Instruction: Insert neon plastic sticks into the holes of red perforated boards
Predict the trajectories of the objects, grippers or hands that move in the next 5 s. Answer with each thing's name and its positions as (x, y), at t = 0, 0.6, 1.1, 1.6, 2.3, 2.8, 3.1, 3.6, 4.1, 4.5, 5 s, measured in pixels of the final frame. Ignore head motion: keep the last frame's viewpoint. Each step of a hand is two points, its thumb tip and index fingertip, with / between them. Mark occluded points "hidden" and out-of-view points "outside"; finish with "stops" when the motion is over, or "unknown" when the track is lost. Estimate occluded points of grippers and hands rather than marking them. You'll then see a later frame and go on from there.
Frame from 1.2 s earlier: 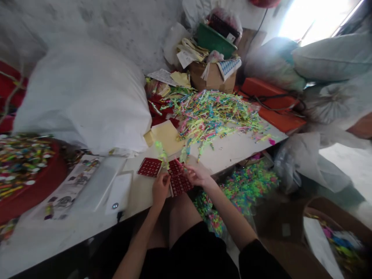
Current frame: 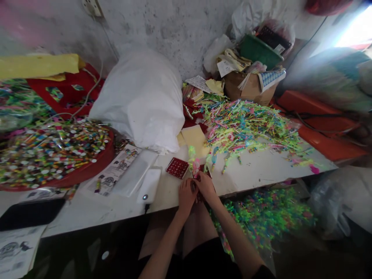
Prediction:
neon green plastic stick: hidden (207, 161) (213, 161) (213, 177) (199, 166) (197, 172) (194, 170) (195, 170) (195, 170) hidden hidden
pale green plastic stick: hidden hidden hidden hidden (226, 163) (226, 163) (226, 163) (226, 163) (227, 161) (214, 175) (203, 178)
left hand: (196, 185)/(194, 181) (197, 184)/(194, 181) (198, 184)/(194, 180) (201, 188)/(194, 180) (195, 185)/(195, 185) (193, 184)/(193, 185) (191, 185)/(192, 184) (195, 184)/(194, 184) (197, 183)/(194, 182) (199, 193)/(195, 187) (199, 193)/(195, 188)
right hand: (196, 179)/(195, 178) (212, 160)/(206, 156) (211, 168)/(208, 163) (202, 182)/(202, 181) (196, 180)/(197, 182) (195, 183)/(195, 182) (194, 184)/(191, 182) (207, 180)/(207, 178) (225, 168)/(224, 172) (210, 180)/(208, 185) (201, 185)/(200, 188)

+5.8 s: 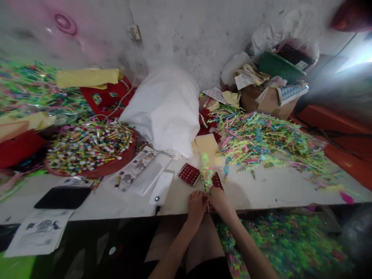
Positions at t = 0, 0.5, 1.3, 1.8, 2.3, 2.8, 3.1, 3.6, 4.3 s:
blue plastic stick: (227, 167) (227, 167) (228, 166) (239, 184) (223, 183) (212, 179) (210, 179) stops
neon green plastic stick: hidden hidden hidden hidden hidden hidden hidden (245, 161) (229, 187)
right hand: (209, 194)/(210, 195) (208, 193)/(208, 192) (227, 175)/(228, 176) (224, 191)/(222, 190) (211, 192)/(212, 193) (209, 191)/(210, 191) (208, 194)/(209, 192) (242, 161)/(240, 164) (230, 194)/(226, 195)

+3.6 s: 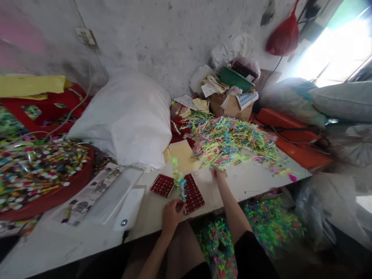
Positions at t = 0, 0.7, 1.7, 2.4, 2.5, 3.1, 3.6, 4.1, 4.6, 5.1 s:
neon green plastic stick: (216, 163) (202, 191) (187, 191) (184, 191) (184, 191) hidden hidden hidden hidden hidden
pale green plastic stick: hidden hidden (217, 194) (220, 191) (217, 190) (201, 193) (198, 194) (195, 194) (187, 192) (186, 194)
left hand: (185, 203)/(183, 204) (185, 205)/(183, 204) (186, 210)/(183, 207) (187, 210)/(184, 208) (187, 210)/(184, 208) (185, 211)/(184, 207) (185, 211)/(184, 207) (183, 211)/(184, 208) (184, 213)/(184, 208) (197, 229)/(201, 220)
right hand: (214, 163)/(213, 166) (203, 198)/(200, 200) (187, 206)/(187, 208) (211, 198)/(215, 204) (213, 199)/(215, 204) (190, 212)/(191, 210) (190, 211)/(190, 210) (188, 213)/(189, 212) (186, 211)/(187, 211) (205, 189)/(205, 194)

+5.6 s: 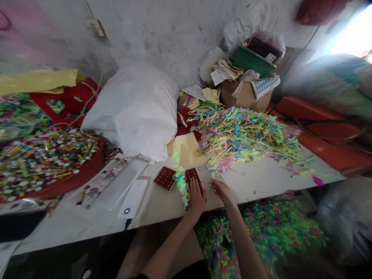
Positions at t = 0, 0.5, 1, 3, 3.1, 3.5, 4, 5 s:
large red perforated board: (194, 187) (185, 198) (184, 197) hidden (184, 193) (182, 197) stops
yellow-green plastic stick: (216, 174) (203, 167) (187, 169) (186, 166) (186, 166) (186, 166) (186, 166) hidden
blue plastic stick: hidden (216, 187) (216, 187) (216, 187) (216, 187) (216, 187) (214, 195) (199, 171)
bunch of neon plastic sticks: hidden hidden (214, 143) (221, 148) (222, 152) (231, 159) (231, 164) (231, 164)
left hand: (203, 188)/(197, 178) (192, 211)/(196, 195) (188, 214)/(194, 199) unknown
right hand: (211, 179)/(211, 181) (195, 176)/(196, 178) (192, 179)/(192, 180) (209, 141)/(210, 141) (210, 145)/(211, 145) (223, 160)/(222, 159) (224, 207)/(223, 207) (193, 181)/(194, 184)

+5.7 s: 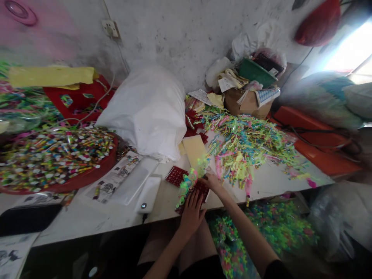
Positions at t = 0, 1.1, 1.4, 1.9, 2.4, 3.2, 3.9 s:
light blue plastic stick: hidden (216, 169) (212, 176) (206, 171) (206, 168) hidden hidden
right hand: (201, 178)/(202, 179) (209, 176)/(209, 179) (206, 180)/(207, 182) (203, 180)/(206, 184) (221, 182)/(223, 183) (212, 181)/(208, 185) (209, 183)/(209, 188)

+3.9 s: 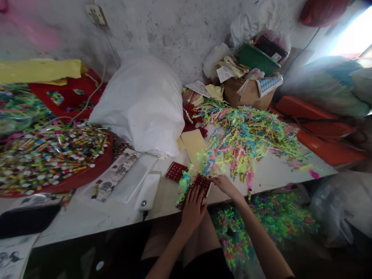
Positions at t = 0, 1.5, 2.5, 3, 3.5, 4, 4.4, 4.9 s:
yellow plastic stick: (216, 171) (206, 165) hidden hidden hidden hidden hidden hidden
pink plastic stick: hidden (218, 169) (222, 175) (214, 169) (214, 166) stops
yellow-green plastic stick: hidden hidden hidden hidden hidden (233, 163) (217, 175) (205, 167)
right hand: (209, 178)/(209, 184) (216, 176)/(219, 175) (214, 179)/(212, 182) (209, 179)/(210, 182) (217, 165)/(215, 162) (229, 174)/(231, 172) (215, 179)/(218, 182) (202, 179)/(200, 179)

